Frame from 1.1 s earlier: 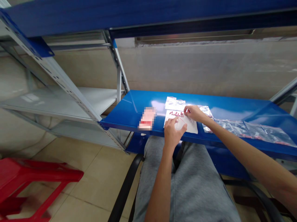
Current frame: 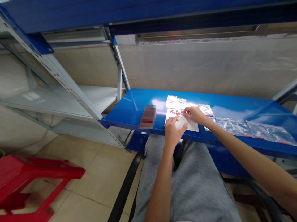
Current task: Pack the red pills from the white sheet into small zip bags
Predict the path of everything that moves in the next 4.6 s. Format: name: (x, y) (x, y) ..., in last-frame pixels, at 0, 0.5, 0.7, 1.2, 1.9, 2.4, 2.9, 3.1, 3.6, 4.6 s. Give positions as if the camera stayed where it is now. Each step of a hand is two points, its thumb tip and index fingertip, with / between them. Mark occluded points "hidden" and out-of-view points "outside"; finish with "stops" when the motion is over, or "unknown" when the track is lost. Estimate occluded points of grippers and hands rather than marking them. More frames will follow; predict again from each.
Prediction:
small clear zip bag: (181, 123) (181, 123) (181, 123) (188, 121) (194, 124) (190, 122) (192, 121) (193, 121) (193, 122) (191, 126)
left hand: (186, 123)/(181, 116) (186, 123)/(182, 116) (187, 124)/(182, 114) (169, 113)/(165, 107) (195, 113)/(193, 116) (185, 112)/(183, 115) (188, 113)/(186, 116) (189, 114)/(187, 117) (192, 116)/(191, 118) (191, 117)/(192, 124)
right hand: (186, 114)/(184, 114) (181, 118)/(185, 124) (181, 120)/(187, 126) (192, 114)/(195, 122) (203, 122)/(202, 123) (200, 116)/(197, 119) (198, 118)/(199, 120) (199, 119)/(201, 122) (197, 118)/(198, 121) (193, 120)/(195, 123)

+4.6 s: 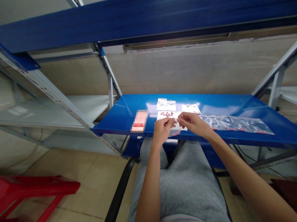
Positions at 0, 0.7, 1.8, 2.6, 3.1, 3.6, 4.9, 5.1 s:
small clear zip bag: (175, 127) (181, 129) (180, 123) (205, 102) (210, 108) (204, 110) stops
small clear zip bag: (171, 105) (171, 105) (171, 105) (171, 105) (171, 105) (171, 105) (180, 108) (179, 116)
left hand: (174, 119)/(177, 124) (177, 120)/(179, 126) (177, 116)/(176, 116) (200, 108)/(197, 100) (203, 108)/(204, 110) (186, 104)/(190, 104) (176, 99)/(178, 91) (178, 112)/(181, 107)
right hand: (176, 121)/(179, 124) (181, 121)/(183, 125) (183, 125)/(183, 124) (208, 107)/(208, 102) (210, 112)/(208, 105) (200, 104)/(196, 101) (180, 102)/(183, 102) (182, 108)/(184, 109)

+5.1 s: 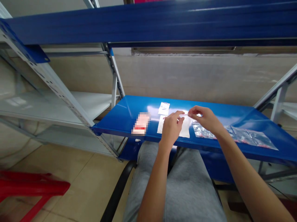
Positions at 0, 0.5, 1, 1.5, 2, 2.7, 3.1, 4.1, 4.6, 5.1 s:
small clear zip bag: (185, 122) (186, 131) (187, 133) (187, 134) (186, 134) (182, 135) (179, 129) (175, 130) stops
left hand: (184, 117)/(187, 113) (182, 127)/(183, 125) (182, 127)/(184, 123) (182, 127)/(185, 124) (181, 128)/(184, 125) (180, 127)/(183, 127) (186, 134)/(174, 112) (180, 132)/(171, 118) (180, 133)/(176, 119) (180, 131)/(176, 120)
right hand: (188, 114)/(189, 115) (187, 124)/(187, 123) (188, 125)/(187, 124) (187, 126)/(186, 124) (186, 126)/(185, 125) (183, 131)/(184, 131) (182, 123)/(184, 125) (177, 128)/(177, 130) (175, 130)/(176, 129) (175, 129)/(172, 128)

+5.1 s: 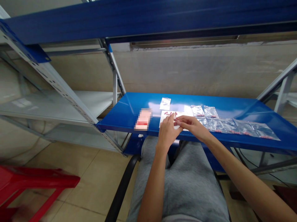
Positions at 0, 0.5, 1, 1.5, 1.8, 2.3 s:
red pill: hidden (176, 114) (176, 114) (171, 119) hidden hidden
left hand: (181, 124)/(177, 114) (175, 124)/(170, 115) stops
right hand: (176, 123)/(173, 122) (178, 115)/(177, 114) (176, 114)/(175, 115) (173, 120)/(172, 123) (177, 113)/(177, 113) (178, 113)/(177, 114)

